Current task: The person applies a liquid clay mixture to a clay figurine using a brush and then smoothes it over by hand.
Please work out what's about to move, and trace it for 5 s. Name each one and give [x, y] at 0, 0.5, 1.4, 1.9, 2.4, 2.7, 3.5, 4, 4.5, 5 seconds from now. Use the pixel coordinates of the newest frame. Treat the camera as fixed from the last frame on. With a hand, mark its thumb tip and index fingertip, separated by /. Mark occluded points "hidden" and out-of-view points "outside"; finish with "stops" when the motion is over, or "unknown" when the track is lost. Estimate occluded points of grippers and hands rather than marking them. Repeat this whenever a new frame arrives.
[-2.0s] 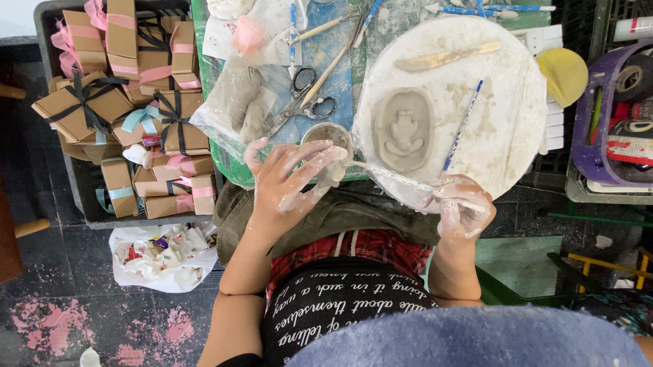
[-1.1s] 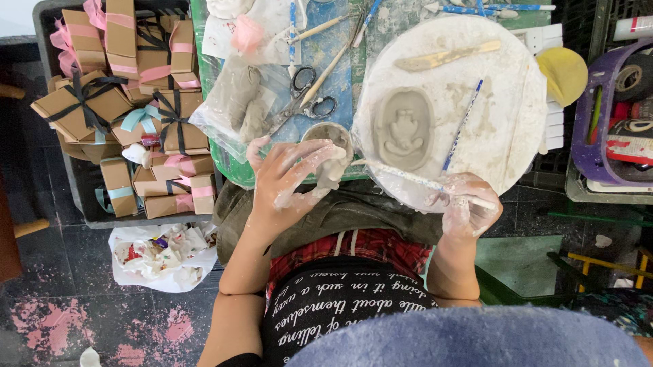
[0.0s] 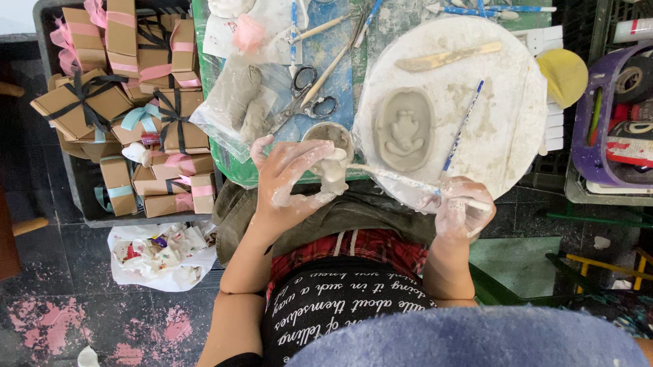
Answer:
small clay figurine: [334, 171] [333, 172] [334, 170] [338, 169] [334, 166] [338, 166] [348, 172] [350, 178] stops
clay-smeared blue modelling tool: [415, 185] [412, 189] [420, 177] [430, 188] [512, 132] [508, 118] stops
thin blue paintbrush: [463, 127] [463, 127] [463, 127] [463, 127] [463, 127] [463, 127] [488, 184] [474, 167] [469, 171] [470, 176]
left hand: [342, 190]/[327, 148] [342, 187]/[326, 149] [341, 186]/[328, 150] [338, 183]/[333, 149] [340, 182]/[323, 144] [345, 183]/[328, 146] [353, 189]/[342, 152] [350, 188]/[348, 159] stops
right hand: [456, 200]/[456, 188] [448, 202]/[449, 189] [458, 188]/[454, 179] [473, 203]/[470, 194] [488, 159]/[497, 144] [458, 142]/[469, 137] [472, 178]/[481, 170] [461, 163]/[467, 159] [448, 170]/[459, 164] [452, 179]/[464, 169]

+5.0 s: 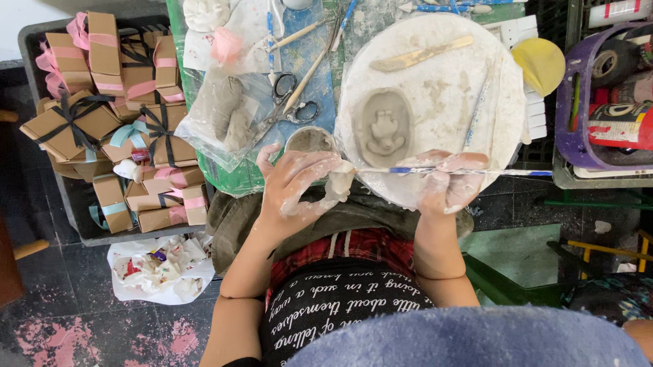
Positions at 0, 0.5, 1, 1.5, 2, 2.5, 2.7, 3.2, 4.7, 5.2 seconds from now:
small clay figurine: [340, 180] [339, 179] [336, 176] [336, 172] [334, 169] [333, 165] [331, 165] [330, 163] [316, 171] [310, 168]
thin blue paintbrush: [452, 171] [471, 170] [439, 183] [438, 198] [436, 202] [423, 201] [425, 212] [421, 208] [407, 198] [465, 149]
left hand: [340, 193]/[337, 161] [341, 196]/[331, 159] [346, 189]/[325, 155] [334, 185]/[330, 157] [328, 178]/[327, 153] [321, 177]/[326, 154] [322, 178]/[324, 153] [320, 177]/[322, 151] [321, 201]/[319, 138] [303, 189]/[322, 133]
right hand: [440, 174]/[452, 164] [462, 164]/[471, 156] [437, 178]/[443, 171] [432, 193]/[440, 183] [432, 197]/[440, 187] [414, 195]/[420, 186] [420, 211]/[428, 197] [416, 193]/[419, 189] [401, 198]/[412, 190] [461, 158]/[465, 148]

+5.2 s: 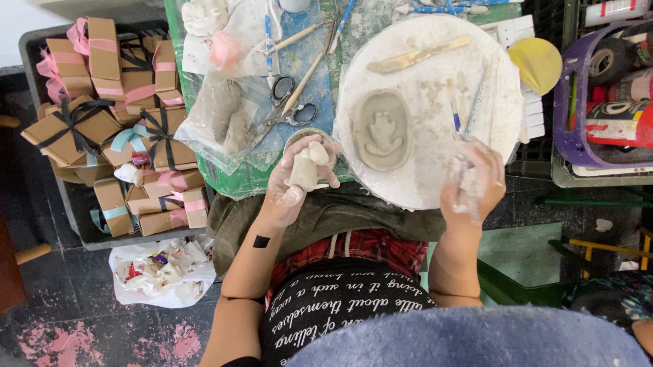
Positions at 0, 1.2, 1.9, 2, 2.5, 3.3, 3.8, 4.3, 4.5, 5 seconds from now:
small clay figurine: [307, 168] [260, 165] stops
clay-smeared blue modelling tool: [476, 104] [476, 104] [510, 114] [517, 103] [354, 182] [341, 171] [323, 173] [323, 174] [325, 178] [351, 176]
thin blue paintbrush: [461, 148] [464, 154] [441, 133] stops
left hand: [300, 189]/[319, 133] [267, 181]/[254, 135] [277, 186]/[259, 137] [270, 183]/[252, 135] stops
right hand: [459, 157]/[462, 147] [463, 154]/[463, 148] [493, 147]/[514, 117] [507, 146]/[514, 126] [381, 194]/[387, 189] [364, 182]/[375, 165] [347, 180]/[352, 171] [351, 183]/[353, 177] [350, 188]/[349, 182] [396, 186]/[402, 181]

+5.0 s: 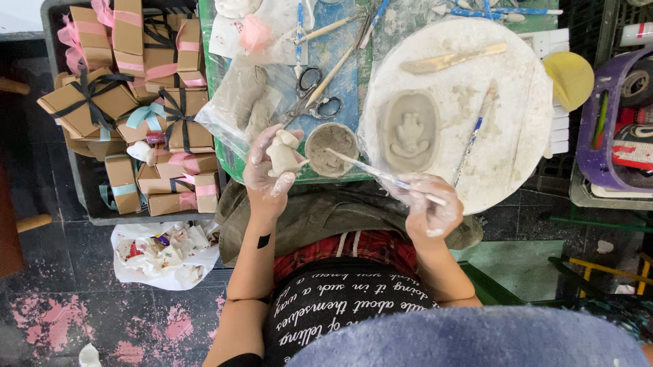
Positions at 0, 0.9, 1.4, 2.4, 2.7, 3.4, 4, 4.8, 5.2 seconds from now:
small clay figurine: [284, 154] [339, 182] [342, 190] [340, 184] [340, 185] [341, 185] [339, 183] stops
clay-smeared blue modelling tool: [386, 176] [403, 190] [398, 186] [409, 190] [406, 188] [408, 189] [405, 188] [403, 186] [400, 184]
left hand: [294, 173]/[277, 127] [347, 216]/[335, 149] [345, 227]/[343, 157] [343, 220]/[342, 148] [346, 221]/[343, 151] [344, 221]/[346, 151] [339, 220]/[345, 150] [335, 217]/[336, 146] [338, 217]/[341, 147]
right hand: [416, 189]/[422, 185] [444, 178]/[440, 169] [441, 173]/[434, 169] [452, 183]/[458, 167] [457, 183]/[454, 175] [463, 180]/[459, 172] [453, 180]/[457, 169] [449, 181]/[453, 171] [450, 175]/[447, 173]

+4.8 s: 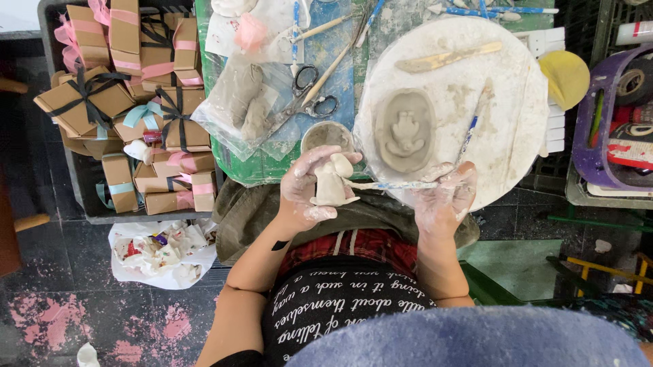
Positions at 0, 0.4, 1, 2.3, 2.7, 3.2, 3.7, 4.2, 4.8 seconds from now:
clay-smeared blue modelling tool: [402, 186] [399, 184] [408, 185] [406, 182] [405, 181] [520, 144] [490, 137] stops
thin blue paintbrush: [469, 135] [469, 135] [469, 135] [469, 135] [469, 135] [469, 135] [469, 135] [448, 200] [445, 214]
left hand: [334, 217]/[335, 146] [337, 217]/[339, 147] [333, 214]/[341, 149] [341, 214]/[337, 145] [343, 216]/[339, 146] [315, 193]/[339, 141] [327, 197]/[338, 140] [353, 211]/[349, 147] [355, 212]/[349, 147]
right hand: [448, 181]/[452, 170] [449, 174]/[446, 172] [454, 185]/[460, 179] [452, 183]/[460, 179] [452, 181]/[459, 173] [524, 169]/[533, 170] [462, 185]/[450, 160] [454, 205]/[467, 201] [440, 215]/[463, 213]

